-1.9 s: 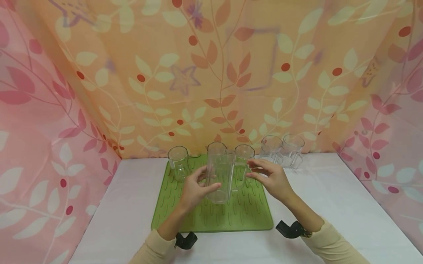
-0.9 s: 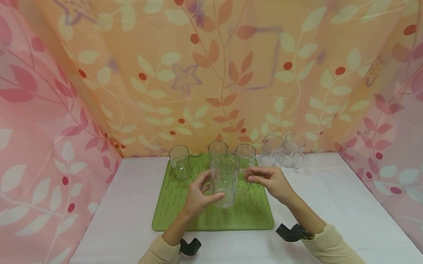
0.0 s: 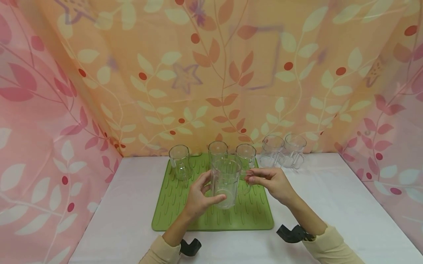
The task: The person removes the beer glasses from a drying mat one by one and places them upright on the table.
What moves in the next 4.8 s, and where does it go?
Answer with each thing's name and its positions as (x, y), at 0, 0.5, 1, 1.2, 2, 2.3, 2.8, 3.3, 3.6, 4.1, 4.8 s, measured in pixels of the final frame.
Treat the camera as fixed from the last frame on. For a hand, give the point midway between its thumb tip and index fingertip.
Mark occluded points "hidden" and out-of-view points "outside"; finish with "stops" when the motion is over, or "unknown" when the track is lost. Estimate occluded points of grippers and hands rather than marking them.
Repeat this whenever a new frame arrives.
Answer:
clear glass beer mug: (226, 183) (227, 182) (227, 180) (229, 179) (242, 159) (252, 152) (271, 137) (290, 130) (300, 127) (316, 125) (328, 129)
left hand: (220, 184) (221, 184) (222, 182) (221, 181) (212, 186) (202, 187) (182, 192) (165, 198) (163, 204) (163, 210) (163, 215)
right hand: (249, 177) (248, 178) (249, 177) (252, 175) (268, 160) (276, 153) (293, 140) (313, 132) (323, 131) (337, 132) (347, 136)

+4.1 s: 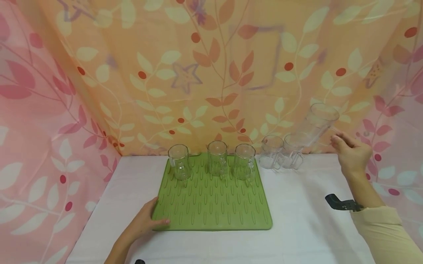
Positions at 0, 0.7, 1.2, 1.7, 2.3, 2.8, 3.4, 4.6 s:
clear glass beer mug: (315, 126) (328, 130) (326, 138) (317, 149) (312, 153) stops
right hand: (336, 133) (346, 137) (341, 146) (333, 154) (326, 160) (322, 163) (324, 165) (258, 169)

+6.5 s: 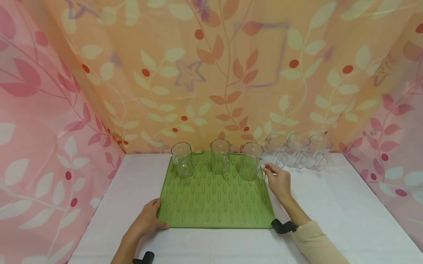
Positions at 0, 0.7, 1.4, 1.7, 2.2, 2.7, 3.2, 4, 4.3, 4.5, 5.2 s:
clear glass beer mug: (251, 161) (253, 162) (248, 165) (246, 167) (246, 167) (246, 168) (246, 168) (245, 167) (244, 165) (242, 164) (240, 161)

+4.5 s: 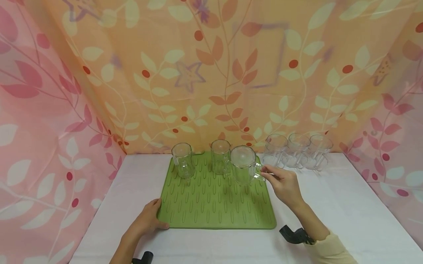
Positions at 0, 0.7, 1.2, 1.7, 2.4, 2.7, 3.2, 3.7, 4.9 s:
clear glass beer mug: (243, 164) (241, 161) (239, 163) (236, 166) (234, 169) (232, 171) (231, 174) (228, 176) (226, 179)
left hand: (163, 214) (163, 214) (164, 211) (177, 191) (202, 172) (206, 167) (215, 167) (220, 171) (220, 176)
right hand: (262, 172) (260, 174) (259, 175) (256, 179) (252, 182) (250, 184) (249, 187) (246, 189) (242, 195)

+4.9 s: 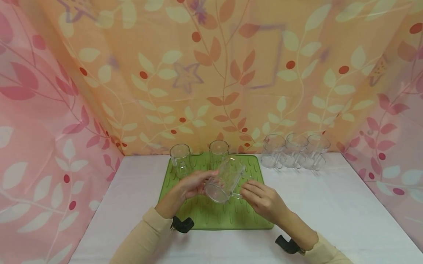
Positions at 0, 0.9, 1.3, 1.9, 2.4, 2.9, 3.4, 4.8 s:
clear glass beer mug: (225, 180) (223, 178) (223, 179) (224, 183) (225, 188) (227, 191) (227, 190) (233, 190)
left hand: (219, 177) (217, 180) (216, 180) (217, 184) (218, 189) (220, 193) stops
right hand: (241, 195) (241, 189) (248, 181) (251, 176) (250, 177) (249, 182) (249, 184) (254, 188)

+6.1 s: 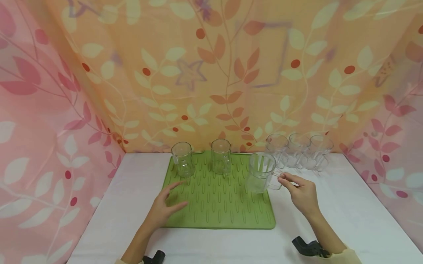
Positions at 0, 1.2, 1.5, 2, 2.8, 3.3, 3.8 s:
clear glass beer mug: (260, 173) (280, 171) stops
left hand: (181, 193) (162, 203) (162, 205) (164, 211) stops
right hand: (281, 178) (298, 179) (300, 179) (301, 180) (298, 182) (301, 178) (300, 169)

